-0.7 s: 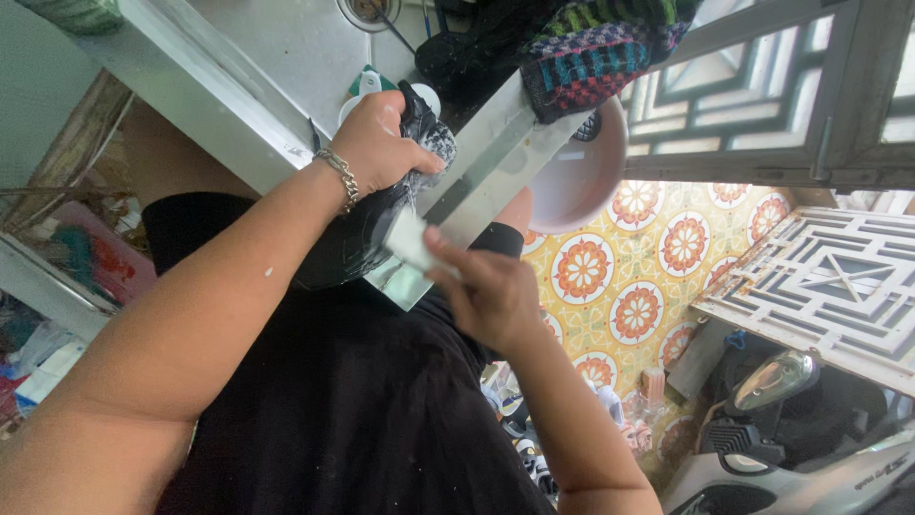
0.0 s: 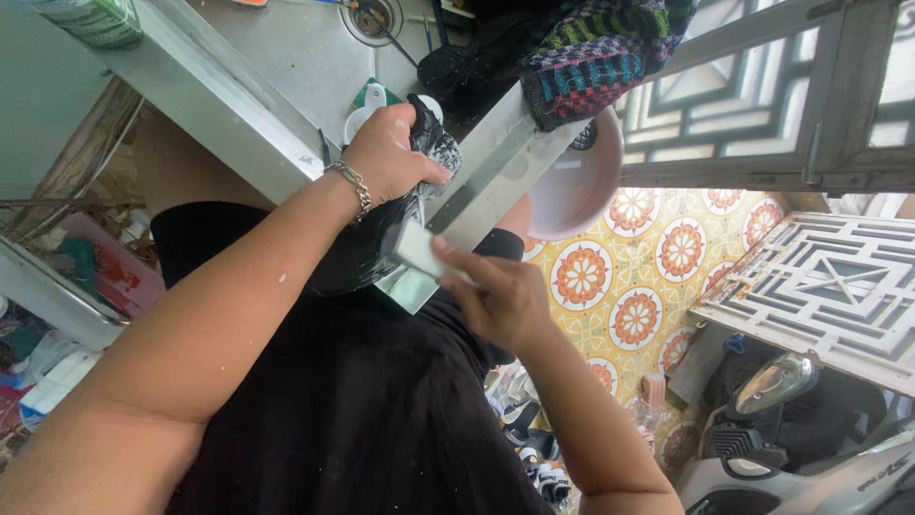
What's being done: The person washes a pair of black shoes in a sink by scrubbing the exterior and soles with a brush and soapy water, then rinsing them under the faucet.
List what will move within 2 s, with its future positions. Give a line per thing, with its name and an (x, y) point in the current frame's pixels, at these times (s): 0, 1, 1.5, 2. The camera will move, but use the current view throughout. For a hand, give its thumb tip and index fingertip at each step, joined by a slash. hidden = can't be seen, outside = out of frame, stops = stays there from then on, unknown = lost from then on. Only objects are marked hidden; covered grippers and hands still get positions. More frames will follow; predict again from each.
soapy black shoe: (383, 217) (398, 201) (395, 195) (372, 186)
white scrub brush: (420, 249) (450, 229) (404, 248) (478, 151)
left hand: (443, 175)/(420, 147) (442, 153)/(412, 127) (447, 151)/(418, 132) (408, 114)/(395, 121)
right hand: (446, 277)/(441, 241) (452, 268)/(455, 232) (433, 276)/(430, 242) (484, 183)/(494, 152)

